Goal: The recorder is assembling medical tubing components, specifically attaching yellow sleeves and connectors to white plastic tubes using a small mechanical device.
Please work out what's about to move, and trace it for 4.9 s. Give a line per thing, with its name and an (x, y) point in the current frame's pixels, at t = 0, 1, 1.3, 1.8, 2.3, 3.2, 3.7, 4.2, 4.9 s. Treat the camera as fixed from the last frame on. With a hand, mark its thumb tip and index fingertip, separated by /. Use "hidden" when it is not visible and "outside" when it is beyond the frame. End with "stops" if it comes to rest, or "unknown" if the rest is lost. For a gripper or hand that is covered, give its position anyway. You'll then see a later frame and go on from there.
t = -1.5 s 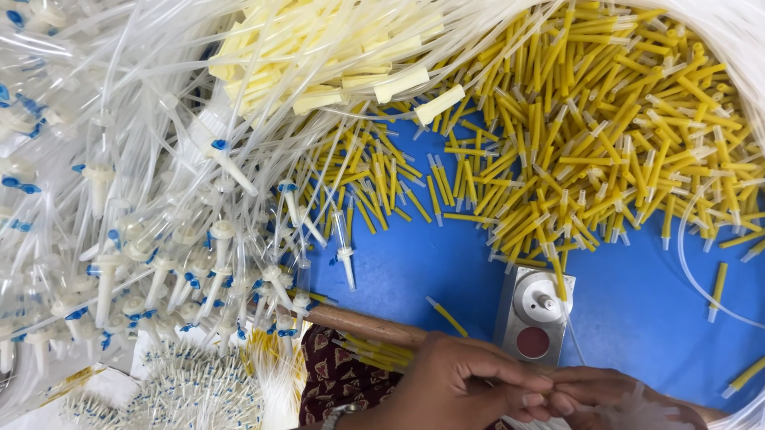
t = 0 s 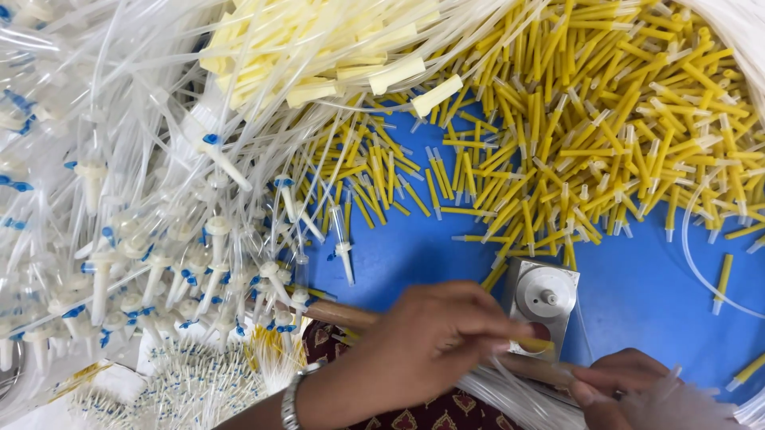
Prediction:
bundle of clear plastic tubes: (657, 404) (619, 412) (626, 406) (648, 405) (617, 388) (652, 421) (653, 424) (627, 426) (655, 419)
yellow sleeve with clear connector: hidden hidden hidden hidden (476, 281) (550, 392) hidden hidden hidden
left hand: (498, 342)/(516, 311) (539, 385)/(554, 381) (528, 380)/(546, 370) (498, 319)/(480, 306) (448, 301)/(459, 283) (533, 387)/(551, 385) (534, 380)/(549, 370) (522, 382)/(534, 373) (471, 365)/(487, 354)
right hand: (583, 391)/(585, 384) (558, 395)/(539, 379) (590, 392)/(561, 374) (583, 384)/(581, 364) (560, 365)/(570, 355) (570, 406)/(567, 403) (569, 394)/(557, 372) (562, 391)/(554, 374) (605, 393)/(594, 380)

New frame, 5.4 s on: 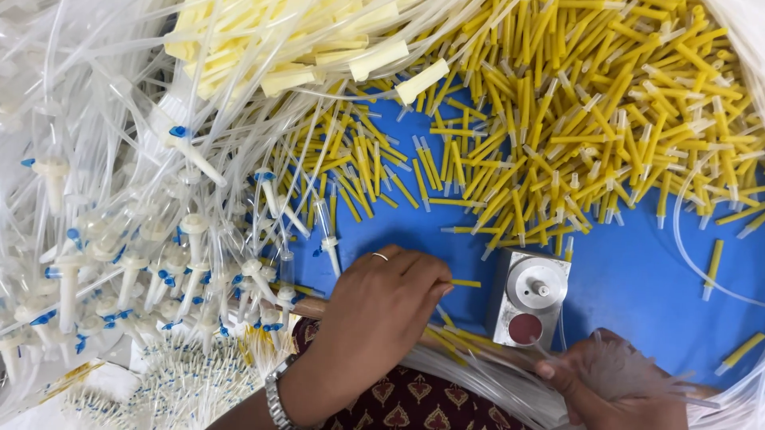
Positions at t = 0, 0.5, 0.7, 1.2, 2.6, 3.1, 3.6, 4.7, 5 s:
bundle of clear plastic tubes: (616, 373) (650, 402) (647, 406) (647, 407) (621, 400) (627, 377) (583, 386) (629, 399) (635, 399)
yellow sleeve with clear connector: (460, 283) (517, 358) (535, 387) (534, 384) hidden hidden hidden hidden hidden
yellow sleeve with clear connector: (470, 229) (470, 229) (470, 229) (470, 229) (470, 229) (463, 233) (472, 322) hidden hidden
left hand: (444, 292)/(438, 285) (502, 356)/(506, 344) (516, 381)/(534, 374) (521, 382)/(537, 380) (523, 378)/(535, 365) (455, 243)/(447, 234) (481, 331)/(479, 318) (526, 373)/(537, 361) (489, 355)/(499, 351)
right hand: (547, 367)/(565, 378) (570, 382)/(562, 364) (561, 400)/(565, 392) (556, 393)/(561, 390) (540, 383)/(537, 370) (557, 368)/(572, 344) (548, 353)/(562, 362) (552, 378)/(543, 361) (593, 370)/(581, 356)

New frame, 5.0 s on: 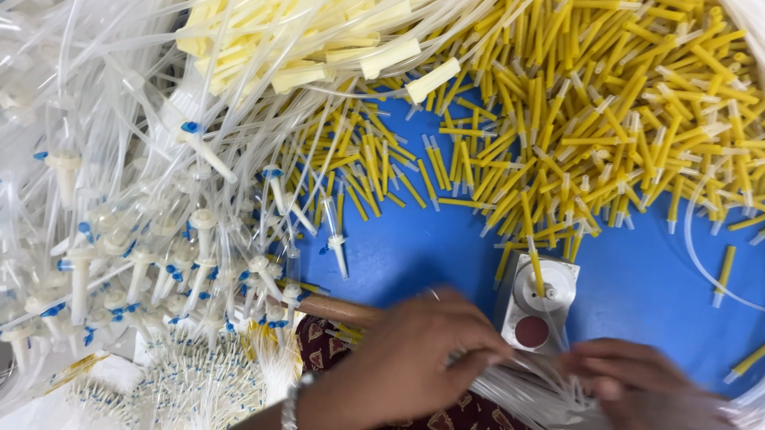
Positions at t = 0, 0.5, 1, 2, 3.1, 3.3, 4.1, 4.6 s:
bundle of clear plastic tubes: (646, 410) (634, 388) (663, 415) (642, 419) (643, 396) (625, 393) (662, 421) (656, 416)
yellow sleeve with clear connector: (501, 268) (508, 258) (529, 352) hidden hidden hidden hidden hidden
yellow sleeve with clear connector: (463, 202) (463, 202) (463, 202) (463, 202) (477, 290) (484, 316) (511, 362) (548, 387)
left hand: (500, 359)/(510, 356) (506, 270)/(490, 265) (513, 350)/(521, 339) (533, 373)/(547, 362) (470, 295)/(470, 283) (490, 328)/(480, 311) (520, 380)/(520, 363) (533, 382)/(554, 378)
right hand: (603, 378)/(590, 363) (557, 364)/(567, 357) (573, 383)/(573, 371) (558, 372)/(566, 365) (572, 376)/(572, 365) (555, 352)/(560, 338) (580, 383)/(593, 386) (578, 400)/(571, 385)

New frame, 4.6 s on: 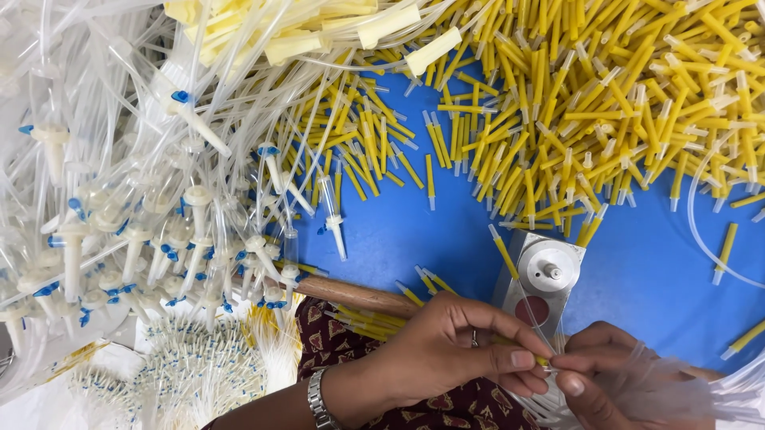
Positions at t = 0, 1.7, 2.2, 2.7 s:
bundle of clear plastic tubes: (646, 385) (646, 390) (655, 384) (623, 346)
left hand: (522, 355)/(544, 350) (521, 427)/(549, 393) outside/(607, 329) outside/(651, 386)
right hand: (568, 372)/(562, 358) (564, 357)/(566, 352) (574, 382)/(571, 334) outside

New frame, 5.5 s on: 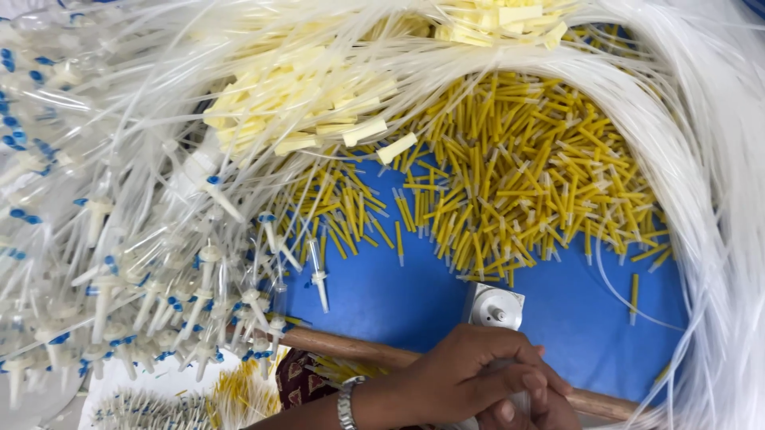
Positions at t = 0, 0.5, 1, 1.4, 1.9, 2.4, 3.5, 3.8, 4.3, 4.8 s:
bundle of clear plastic tubes: (514, 388) (545, 365) (551, 371) (571, 388) (564, 390) (579, 400) (586, 405) (600, 402) (554, 382) (511, 380)
yellow sleeve with clear connector: hidden hidden (410, 287) (458, 350) (462, 352) (487, 382) hidden hidden hidden hidden
yellow sleeve with clear connector: hidden hidden hidden (401, 289) (401, 289) (401, 289) (401, 289) (401, 289) (416, 298) (445, 338)
left hand: (536, 383)/(538, 391) (447, 251)/(441, 233) (404, 291)/(408, 284) (459, 364)/(468, 348) (464, 366)/(467, 352) (474, 380)/(486, 375) (499, 385)/(507, 373) (474, 398)/(480, 387) (409, 299)/(408, 293) (441, 339)/(430, 329)
right hand: (507, 399)/(497, 364) (515, 376)/(520, 352) (524, 381)/(535, 363) (531, 392)/(537, 367) (513, 390)/(507, 381) (518, 404)/(507, 393) (518, 395)/(494, 383) (552, 388)/(539, 390) (520, 376)/(529, 385) (494, 387)/(476, 373)

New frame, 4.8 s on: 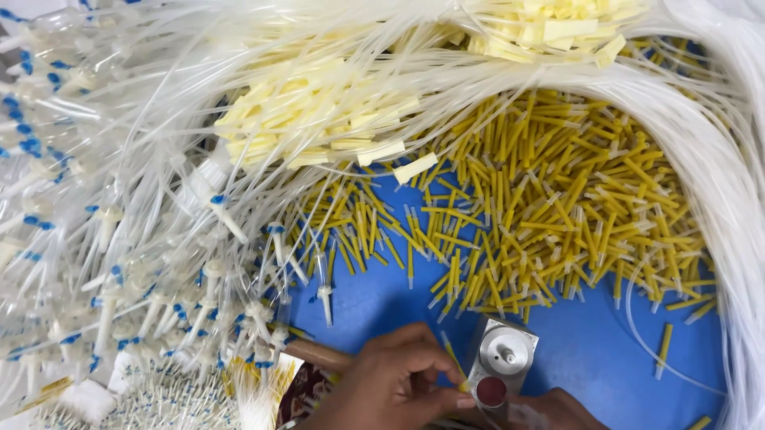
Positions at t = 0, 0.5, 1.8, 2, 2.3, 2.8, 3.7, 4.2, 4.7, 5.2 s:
bundle of clear plastic tubes: (532, 418) hidden outside outside outside outside outside outside outside outside
yellow sleeve with clear connector: (464, 386) outside hidden hidden hidden hidden hidden hidden hidden hidden
left hand: (459, 398)/(448, 382) outside outside outside (461, 340)/(441, 323) (448, 393)/(457, 369) outside outside/(471, 420) (453, 311)/(440, 305) (473, 419)/(474, 403)
right hand: (513, 424)/(493, 404) outside outside outside/(547, 426) (537, 416)/(538, 404) outside/(553, 411) outside outside/(544, 428) (541, 426)/(550, 415) outside/(536, 420)

